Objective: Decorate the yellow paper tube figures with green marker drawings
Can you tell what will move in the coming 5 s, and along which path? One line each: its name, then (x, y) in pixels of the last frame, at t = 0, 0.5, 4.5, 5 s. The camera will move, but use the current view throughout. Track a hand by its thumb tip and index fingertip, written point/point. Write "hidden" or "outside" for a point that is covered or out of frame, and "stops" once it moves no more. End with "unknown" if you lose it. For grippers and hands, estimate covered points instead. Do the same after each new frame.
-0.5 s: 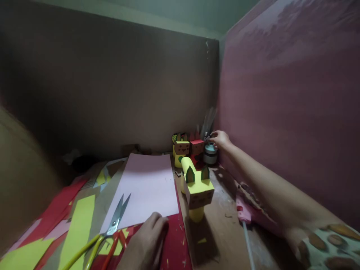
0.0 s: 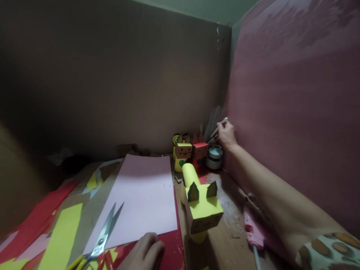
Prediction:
white marker with green tip: (220, 127) (347, 219) outside outside
right hand: (215, 122)/(218, 120) (336, 174)/(300, 138) unknown

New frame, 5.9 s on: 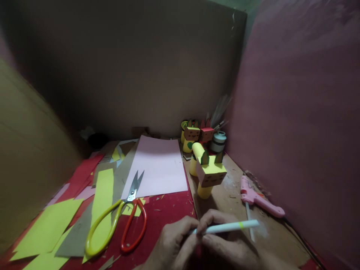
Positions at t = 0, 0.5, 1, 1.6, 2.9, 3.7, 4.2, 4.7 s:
yellow paper tube animal figure with cardboard face and green ears: (209, 173) (209, 173) (209, 173) (209, 173) (208, 171) (206, 164) (206, 171) (202, 171)
white marker with green tip: (226, 227) (227, 226) (233, 228) (260, 205) (256, 186) (280, 219) (278, 247) (268, 240)
left hand: (198, 233)/(204, 238) (199, 238)/(203, 242) (207, 240)/(197, 257) (188, 207)/(191, 217) (216, 193)/(210, 182) (218, 194)/(206, 174) (228, 219)/(211, 179) (223, 216)/(205, 176)
right hand: (199, 239)/(200, 238) (204, 236)/(199, 238) (208, 230)/(204, 238) (235, 200)/(231, 202) (236, 172)/(232, 168) (245, 195)/(244, 188) (226, 214)/(236, 211) (221, 208)/(228, 205)

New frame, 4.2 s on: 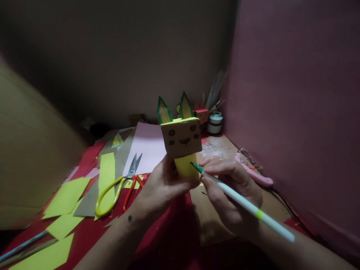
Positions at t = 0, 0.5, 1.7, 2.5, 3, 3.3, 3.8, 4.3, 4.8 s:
white marker with green tip: (241, 200) (235, 196) (232, 196) (228, 197) (231, 198) stops
right hand: (203, 179)/(207, 174) (199, 176)/(202, 171) (199, 174)/(202, 170) (199, 178)/(198, 175) (201, 178)/(198, 180) (202, 177)/(201, 179) (202, 179)/(203, 176) (202, 178)/(203, 175) (200, 180)/(200, 178)

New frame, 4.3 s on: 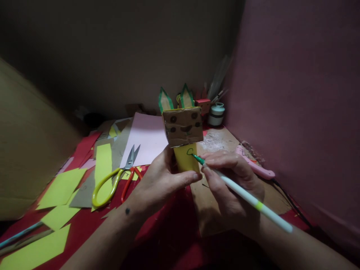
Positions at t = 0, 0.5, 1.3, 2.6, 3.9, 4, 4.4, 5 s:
white marker with green tip: (242, 192) (239, 193) (245, 193) (246, 187) (248, 183) (248, 183) (246, 183) (244, 187)
left hand: (205, 177)/(196, 144) (204, 177)/(195, 146) (204, 179)/(195, 147) (203, 174)/(197, 147) (204, 179)/(197, 152) (206, 179)/(198, 153) (205, 179)/(199, 153) (203, 179)/(196, 147)
right hand: (204, 170)/(207, 166) (203, 172)/(203, 170) (205, 172)/(206, 177) (208, 167)/(209, 166) (210, 164)/(214, 166) (210, 164)/(214, 164) (210, 164)/(213, 161) (208, 168)/(210, 169)

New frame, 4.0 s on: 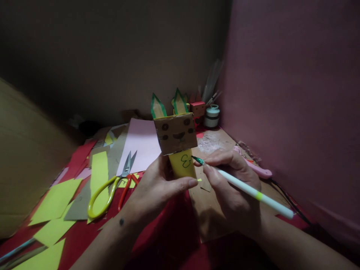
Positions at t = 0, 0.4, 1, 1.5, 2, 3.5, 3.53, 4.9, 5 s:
yellow paper tube animal figure with cardboard face and green ears: (177, 141) (177, 141) (178, 141) (176, 140) (173, 139) (157, 135) (156, 134) (164, 137) (164, 137)
white marker with green tip: (242, 185) (240, 185) (239, 190) (243, 190) (236, 216) outside outside (225, 185) (225, 186)
left hand: (201, 183)/(193, 157) (201, 183)/(194, 157) (199, 184)/(191, 151) (198, 185)/(195, 154) (195, 178)/(191, 155) (177, 174)/(177, 152) (176, 173)/(176, 151) (179, 181)/(182, 156) (180, 181)/(181, 156)
right hand: (204, 168)/(208, 169) (204, 168)/(207, 165) (203, 172)/(204, 174) (204, 173)/(207, 171) (194, 194)/(191, 185) outside outside (187, 172)/(188, 173) (187, 173)/(189, 174)

